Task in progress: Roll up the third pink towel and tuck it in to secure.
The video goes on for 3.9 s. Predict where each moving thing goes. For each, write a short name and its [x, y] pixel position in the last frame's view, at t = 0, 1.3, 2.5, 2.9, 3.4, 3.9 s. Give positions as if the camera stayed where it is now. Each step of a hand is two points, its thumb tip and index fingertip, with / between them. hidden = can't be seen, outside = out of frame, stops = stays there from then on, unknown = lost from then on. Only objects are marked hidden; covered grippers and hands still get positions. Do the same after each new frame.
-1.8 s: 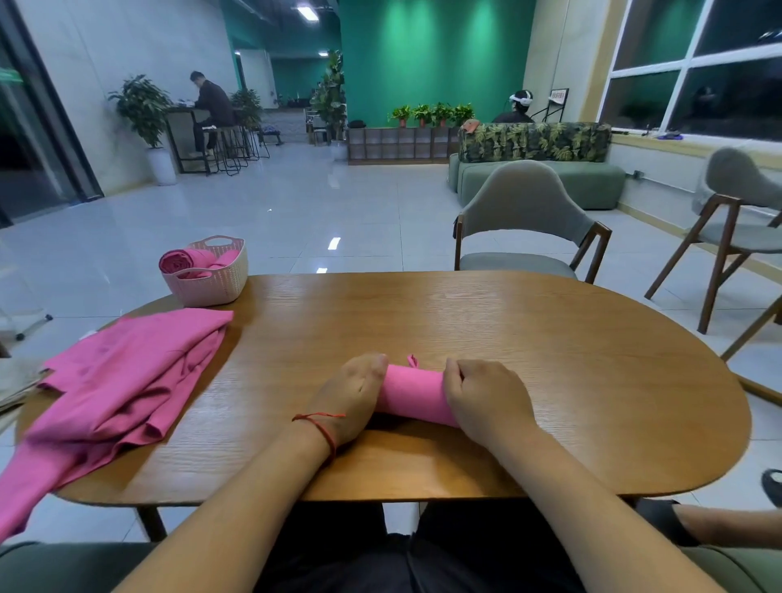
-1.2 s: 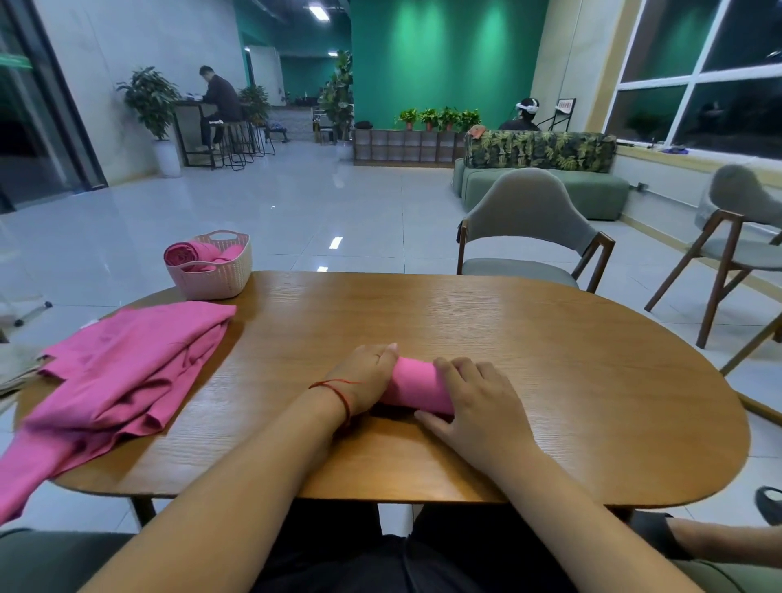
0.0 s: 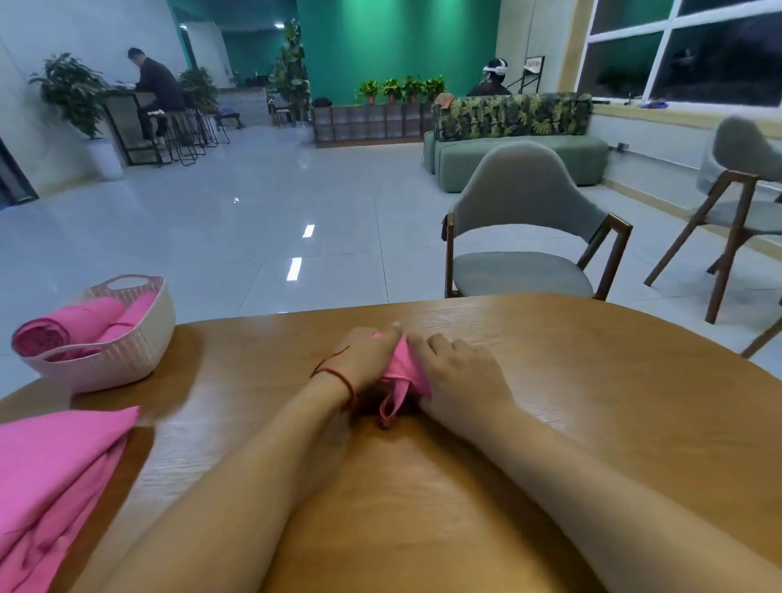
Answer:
rolled pink towel: [403, 366] [417, 299] [416, 297] [416, 284] [425, 296] [431, 293]
left hand: [401, 320]/[393, 359] [414, 298]/[405, 292] [385, 268]/[384, 272] [385, 298]/[382, 292] [401, 296]/[407, 297] [403, 283]/[409, 277]
right hand: [426, 392]/[418, 340] [417, 315]/[422, 282] [418, 303]/[416, 273] [409, 294]/[419, 257] [410, 286]/[421, 274] [428, 275]/[418, 289]

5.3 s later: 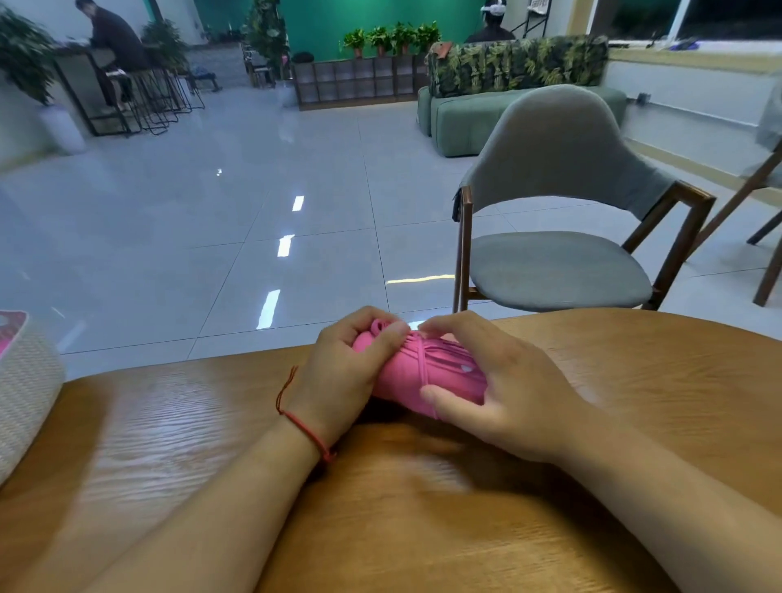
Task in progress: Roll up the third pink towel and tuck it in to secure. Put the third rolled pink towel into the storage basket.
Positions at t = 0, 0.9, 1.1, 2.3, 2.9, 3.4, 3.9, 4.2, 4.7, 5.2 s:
rolled pink towel: [422, 370] [415, 363] [405, 362] [427, 357] [385, 377] [333, 455] [40, 504] outside outside outside
left hand: [404, 323]/[408, 319] [348, 330]/[391, 326] [339, 332]/[370, 323] [386, 320]/[404, 315] [340, 350]/[330, 325] [198, 434]/[244, 437] outside outside outside outside
right hand: [422, 395]/[422, 326] [417, 391]/[425, 330] [418, 377]/[418, 326] [440, 369]/[450, 308] [418, 407]/[424, 340] [360, 473]/[359, 430] [8, 580]/outside outside outside outside

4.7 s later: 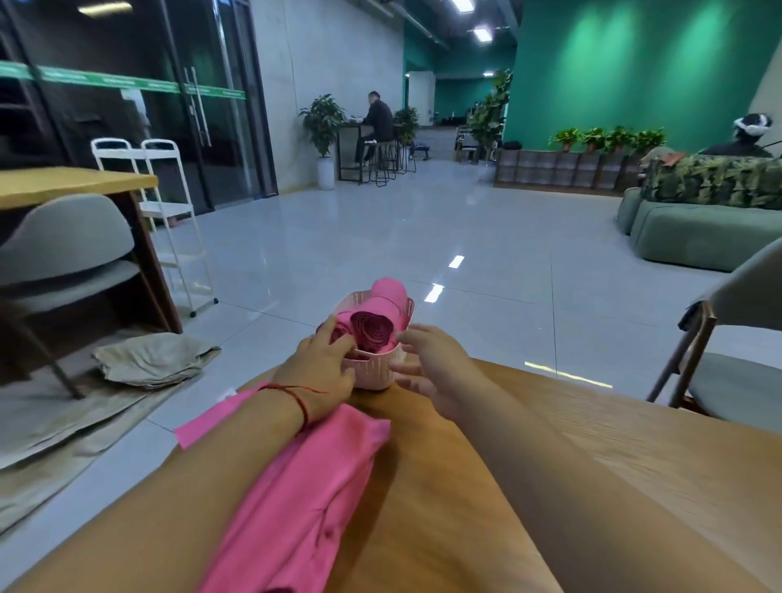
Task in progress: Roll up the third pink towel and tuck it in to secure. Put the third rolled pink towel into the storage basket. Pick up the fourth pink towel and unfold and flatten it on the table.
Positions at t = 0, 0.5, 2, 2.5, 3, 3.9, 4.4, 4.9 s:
pink towel with white tag: [299, 489] [299, 489] outside outside outside outside outside outside
left hand: [351, 372]/[354, 351] [336, 373]/[348, 342] [609, 545]/[622, 547] outside [408, 550]/[408, 553] [423, 548]/[409, 529] [425, 568]/[426, 524] outside/[432, 501]
right hand: [396, 334]/[403, 325] [399, 360]/[395, 356] outside outside outside outside outside outside

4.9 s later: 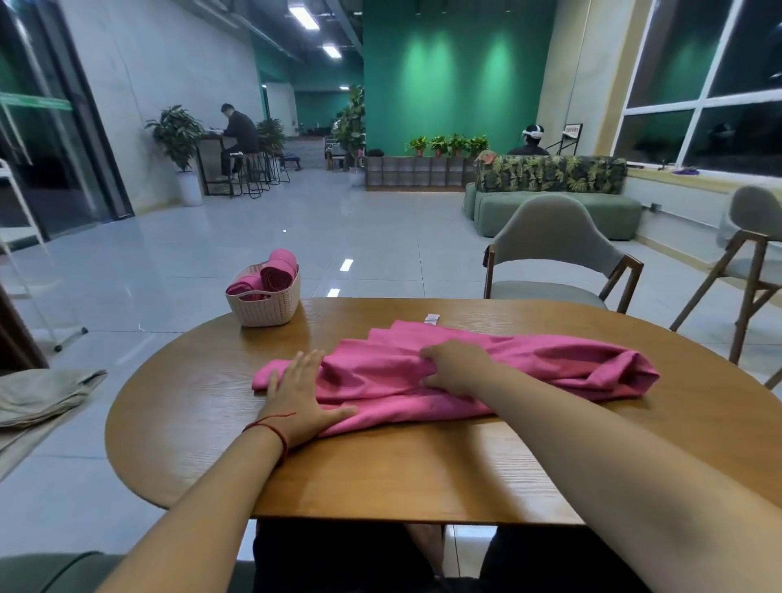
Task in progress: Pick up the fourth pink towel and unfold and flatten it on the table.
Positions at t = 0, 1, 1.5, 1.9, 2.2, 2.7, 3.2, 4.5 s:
pink towel with white tag: [428, 373] [469, 370] [474, 367] [444, 361] [426, 353] [420, 335] [423, 338] [409, 361]
left hand: [356, 405]/[322, 351] [364, 393]/[365, 374] [482, 392]/[481, 357] [471, 368]/[463, 341] [442, 353]/[421, 332] [438, 327]/[401, 315] [446, 347]/[423, 339] [393, 395]/[365, 394]
right hand: [423, 384]/[424, 365] [610, 332]/[602, 317] [539, 358]/[555, 304] [519, 316]/[509, 290] [477, 272]/[493, 252] [478, 313]/[478, 302] [455, 347]/[454, 328] [335, 370]/[338, 347]

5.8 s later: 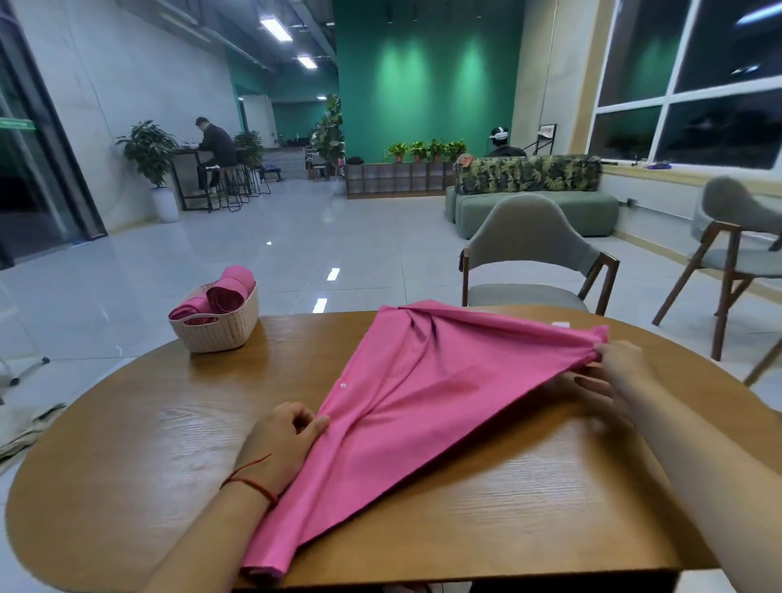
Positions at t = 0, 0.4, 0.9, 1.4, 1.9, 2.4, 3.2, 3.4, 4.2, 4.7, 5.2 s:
pink towel with white tag: [422, 379] [427, 400] [424, 405] [415, 409] [424, 405] [445, 410] [441, 432] [441, 441] [436, 446] [425, 407] [424, 381]
left hand: [326, 419]/[311, 432] [300, 397]/[291, 412] [301, 423]/[302, 416] [330, 381]/[313, 393] [307, 370]/[308, 371] [205, 365]/[196, 371] [283, 392]/[267, 378] [288, 423]/[271, 394] [314, 387]/[296, 404] [343, 319]/[340, 329] [358, 311]/[349, 314]
right hand: [595, 350]/[586, 345] [628, 400]/[622, 404] [569, 393]/[541, 376] [507, 363]/[511, 361] [558, 352]/[562, 344] [703, 367]/[704, 374] [604, 392]/[606, 370] [592, 432]/[583, 397] [535, 387]/[529, 382] [489, 326]/[484, 323] [494, 310]/[492, 312]

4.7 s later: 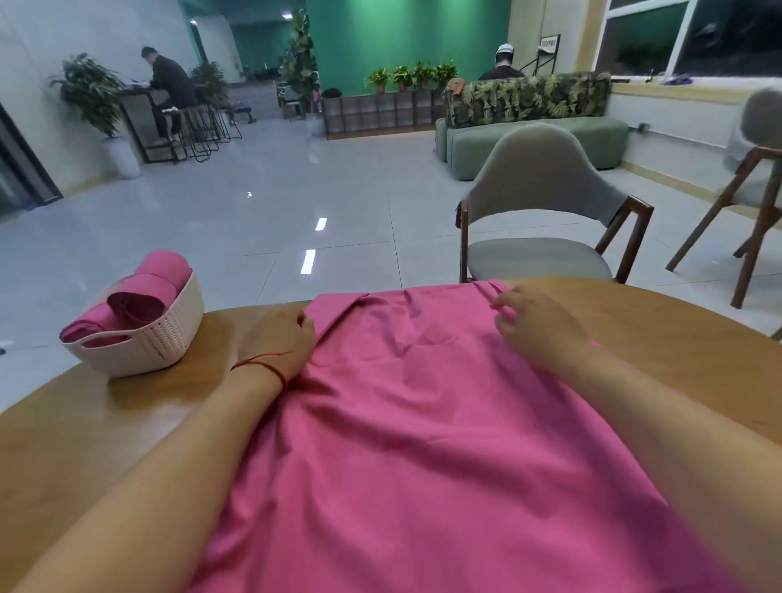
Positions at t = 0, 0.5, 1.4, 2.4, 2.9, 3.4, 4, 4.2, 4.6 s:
pink towel with white tag: [422, 434] [419, 386] [424, 384] [426, 395] [426, 399] [432, 407] [418, 428] [427, 433] [430, 466]
left hand: [307, 321]/[303, 335] [330, 299]/[319, 303] [321, 294]/[311, 289] [236, 306]/[250, 308] [225, 301]/[228, 308] [272, 307]/[252, 304] [263, 345]/[241, 332] [245, 362]/[229, 346] [209, 411]/[194, 387]
right hand: [503, 319]/[495, 312] [505, 287]/[502, 289] [502, 278]/[500, 281] [609, 269]/[608, 277] [593, 273]/[597, 280] [588, 273]/[610, 268] [549, 314]/[560, 303] [571, 331]/[585, 310] [636, 366]/[639, 342]

